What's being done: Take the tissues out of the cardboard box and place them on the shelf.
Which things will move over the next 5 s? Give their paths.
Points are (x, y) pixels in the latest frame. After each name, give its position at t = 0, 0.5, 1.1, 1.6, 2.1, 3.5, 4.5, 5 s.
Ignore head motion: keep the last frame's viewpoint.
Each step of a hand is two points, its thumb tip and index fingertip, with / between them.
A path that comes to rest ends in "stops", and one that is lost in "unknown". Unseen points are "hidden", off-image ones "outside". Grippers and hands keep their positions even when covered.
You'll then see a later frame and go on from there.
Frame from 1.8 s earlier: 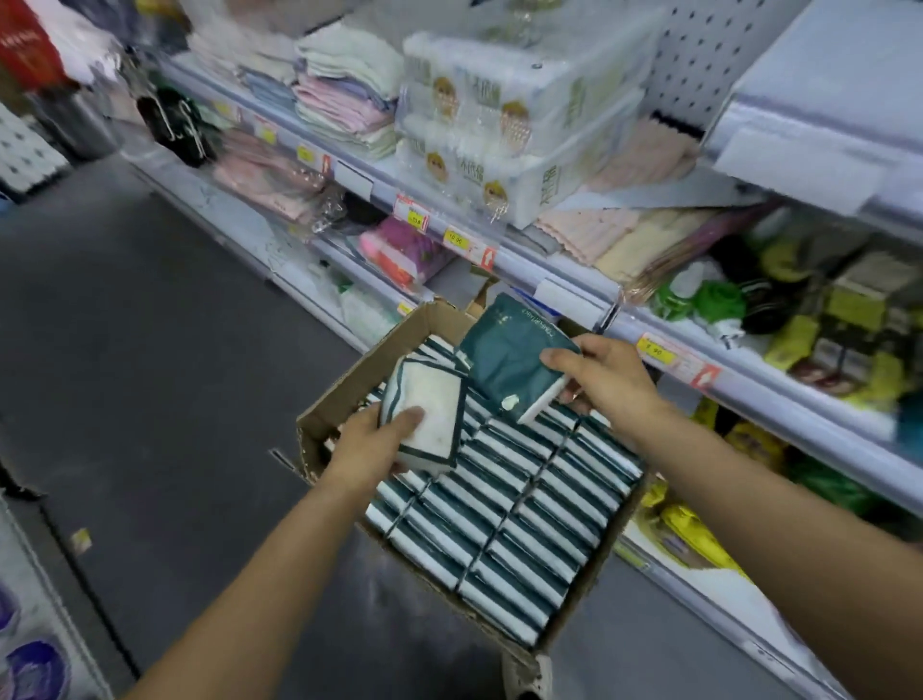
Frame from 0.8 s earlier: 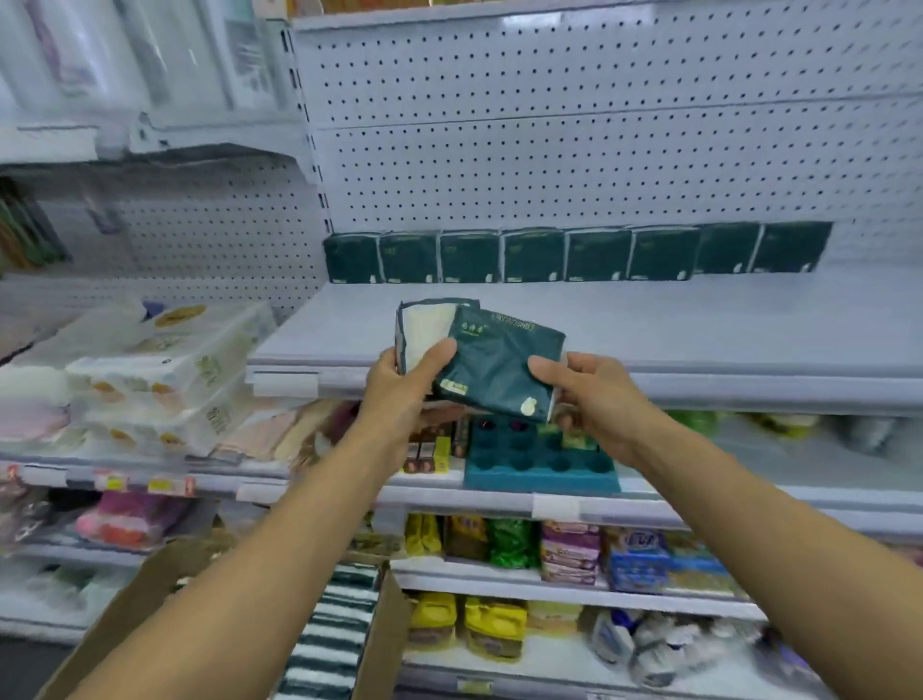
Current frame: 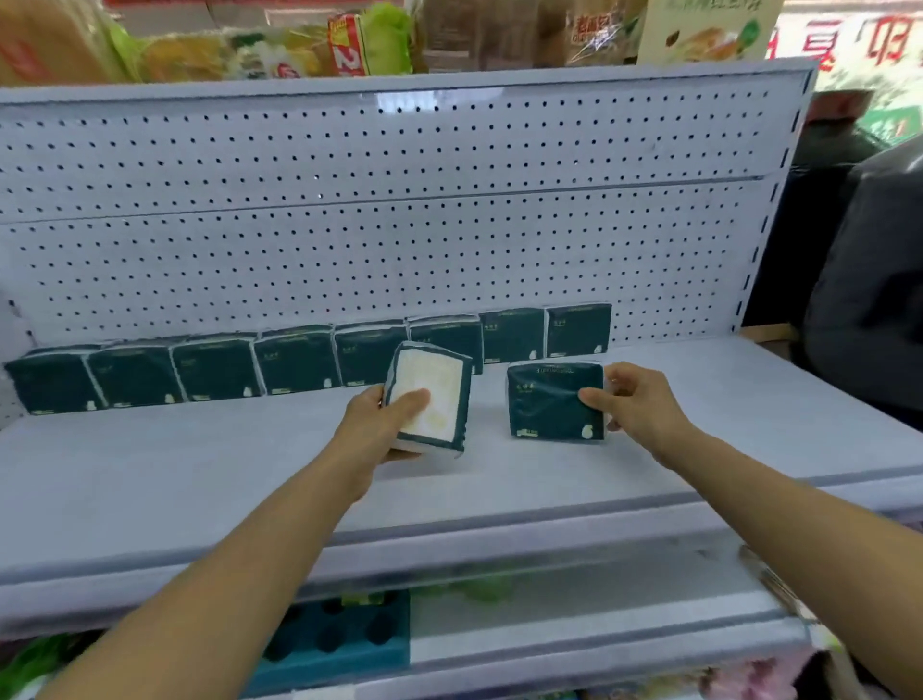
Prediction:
green tissue pack: (555, 401) (529, 347) (519, 336) (519, 336) (519, 336) (519, 336) (519, 336) hidden
green tissue pack: (428, 397) (450, 367) (451, 363) (525, 336) (546, 365) (587, 338) hidden hidden
left hand: (422, 391)/(414, 387) (441, 362)/(442, 353) (446, 356)/(446, 352) (465, 300)/(489, 333) (556, 321)/(532, 302) (525, 352)/(518, 293) outside outside
right hand: (583, 393)/(593, 393) (555, 344)/(562, 335) (553, 336)/(565, 313) (537, 344)/(538, 327) (563, 352)/(568, 311) (603, 340)/(636, 314) (57, 660)/(85, 564) outside

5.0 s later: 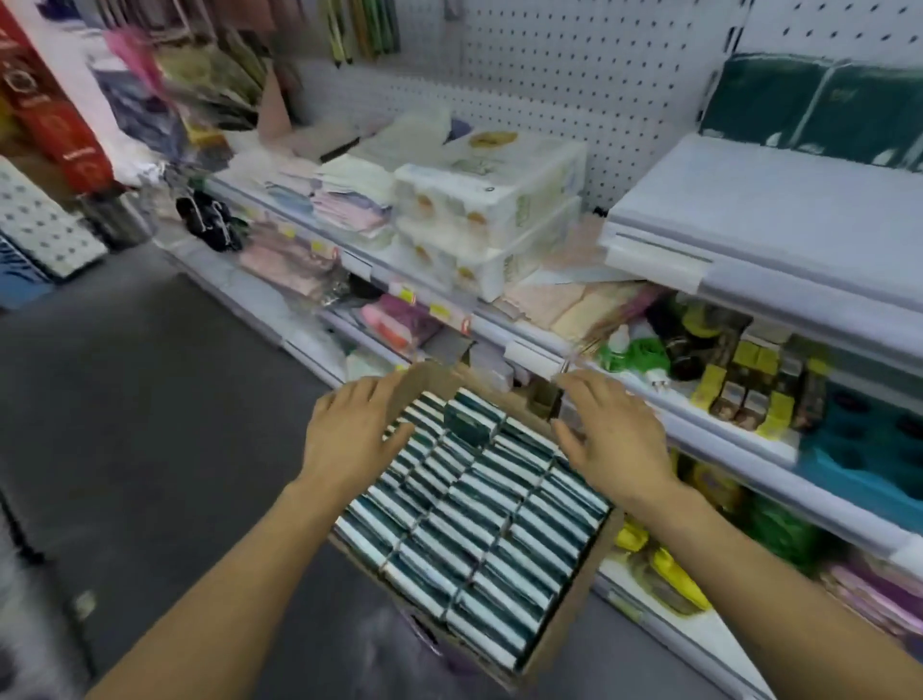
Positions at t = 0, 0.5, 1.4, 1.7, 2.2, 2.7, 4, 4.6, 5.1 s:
green tissue pack: (469, 421) (456, 415) (457, 412) (474, 390) (661, 254) (797, 147) (751, 107) stops
green tissue pack: hidden (372, 474) (402, 460) (399, 416) (506, 271) (653, 139) (692, 113) (758, 136) (860, 155)
left hand: (412, 424)/(398, 372) (380, 491)/(383, 464) (394, 457)/(381, 452) (383, 401)/(378, 407) (477, 241)/(473, 258) (638, 101)/(626, 120) (638, 39)/(665, 98) (759, 88)/(749, 69) (751, 104)/(712, 46)
right hand: (556, 426)/(558, 389) (474, 427)/(476, 414) (471, 413)/(481, 403) (499, 383)/(505, 370) (716, 242)/(732, 218) (839, 145)/(863, 111) (721, 107)/(733, 78) (791, 116)/(851, 10) (892, 153)/outside

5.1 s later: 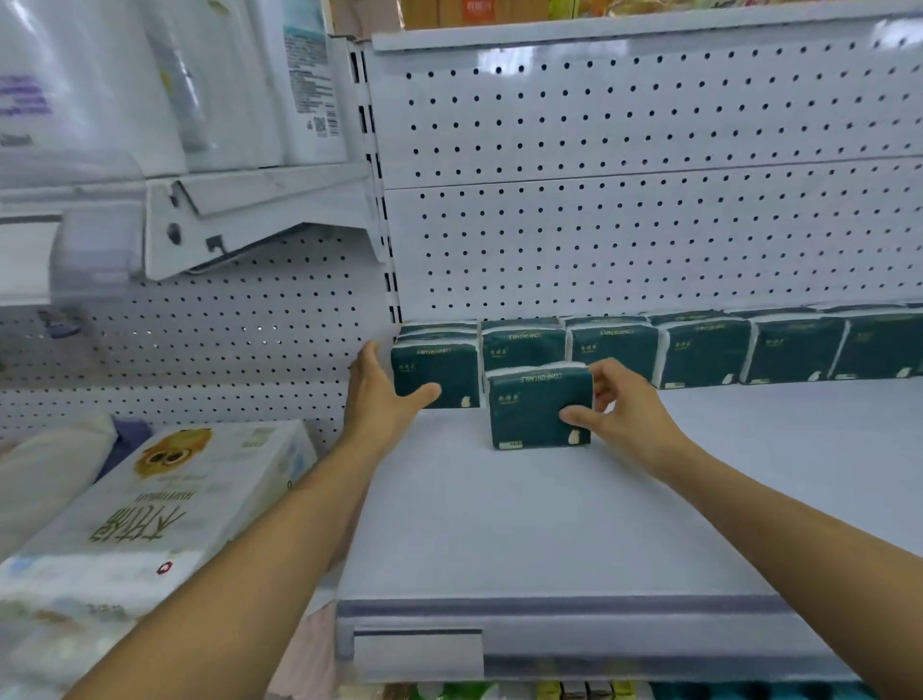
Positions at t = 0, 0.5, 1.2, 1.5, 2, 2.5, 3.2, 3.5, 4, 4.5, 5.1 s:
green tissue pack: (539, 407) (525, 373) stops
green tissue pack: outside outside outside outside outside outside outside outside outside outside (706, 482)
green tissue pack: hidden hidden hidden hidden hidden outside outside outside outside outside (481, 480)
left hand: (436, 385)/(377, 338) (445, 386)/(396, 348) (425, 392)/(360, 336) (376, 536)/(328, 447) outside outside outside outside outside outside (472, 469)/(438, 447)
right hand: (561, 409)/(578, 386) (539, 372)/(560, 326) (540, 388)/(572, 329) (478, 509)/(497, 444) outside outside outside outside outside outside (736, 483)/(730, 436)

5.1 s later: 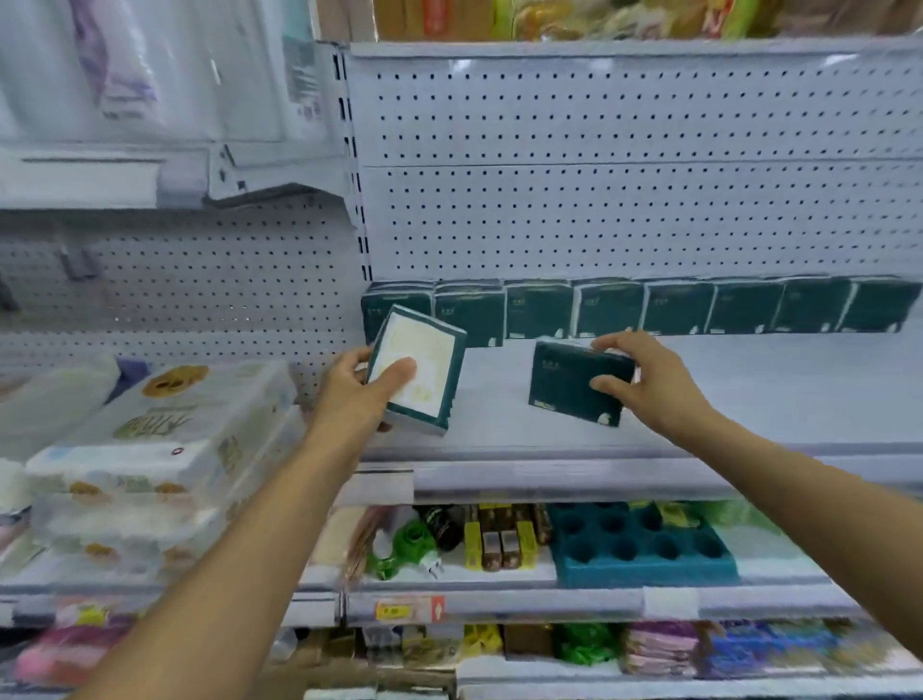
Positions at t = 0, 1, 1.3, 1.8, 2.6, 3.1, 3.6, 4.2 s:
green tissue pack: (580, 382) (538, 318) stops
green tissue pack: (417, 368) (464, 338) (503, 341) (562, 322) (627, 322) (614, 316) stops
left hand: (408, 353)/(388, 345) (459, 326)/(442, 323) (477, 312)/(487, 330) (526, 295)/(530, 311) (549, 330)/(541, 273) (542, 332)/(539, 275) (556, 331)/(537, 270) (327, 553)/(314, 491)
right hand: (595, 379)/(595, 348) (552, 323)/(554, 289) (529, 347)/(515, 297) (573, 324)/(572, 316) (642, 324)/(651, 317) (622, 316)/(648, 307) (618, 323)/(650, 286) (398, 550)/(405, 497)

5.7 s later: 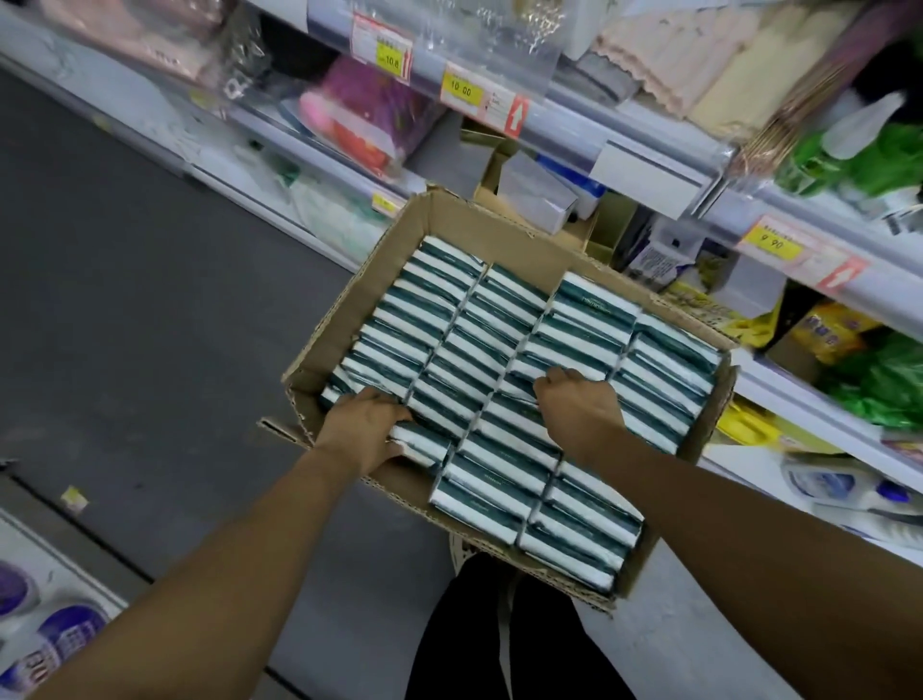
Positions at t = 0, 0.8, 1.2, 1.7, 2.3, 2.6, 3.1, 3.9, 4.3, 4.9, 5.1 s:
green tissue pack: (545, 378) (641, 224) outside hidden hidden hidden hidden hidden hidden hidden hidden
green tissue pack: (415, 440) (531, 250) outside hidden hidden hidden hidden hidden hidden hidden hidden
left hand: (404, 442)/(412, 407) (550, 162)/(587, 211) outside/(841, 34) unknown
right hand: (563, 404)/(546, 388) (624, 320)/(628, 276) outside unknown

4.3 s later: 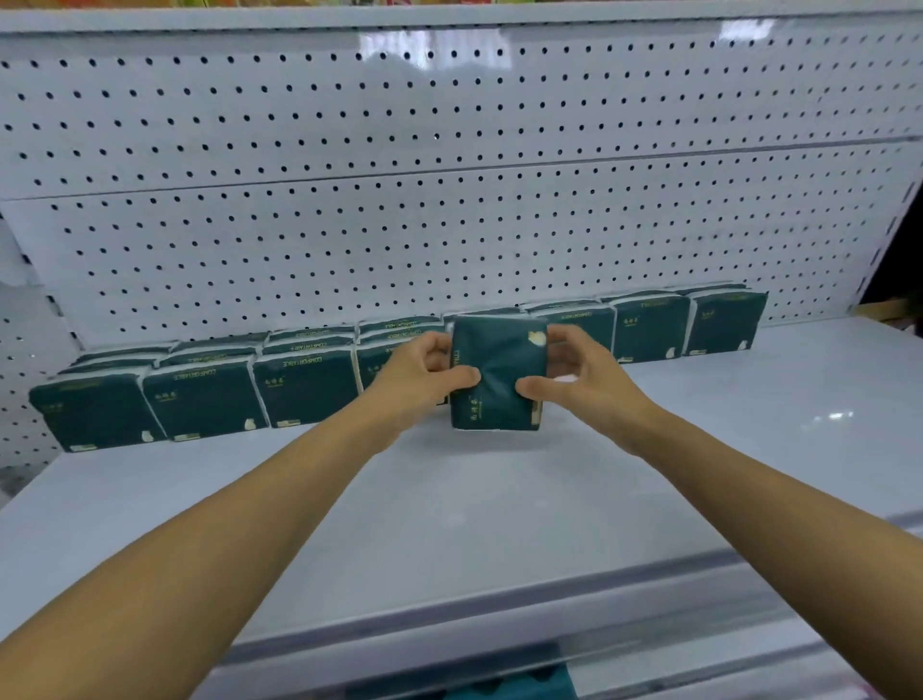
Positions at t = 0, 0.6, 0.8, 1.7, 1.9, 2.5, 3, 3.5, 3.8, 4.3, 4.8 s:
green tissue pack: (498, 372) (596, 365) (588, 356) (587, 348) (587, 348) hidden hidden hidden hidden hidden hidden
left hand: (479, 370)/(473, 348) (509, 387)/(514, 311) (501, 379)/(512, 308) (483, 421)/(456, 349) (406, 499)/(369, 424) outside outside outside outside outside outside
right hand: (518, 380)/(527, 340) (617, 354)/(625, 331) (608, 344)/(612, 320) (542, 406)/(542, 356) (463, 480)/(464, 417) outside outside outside outside outside outside

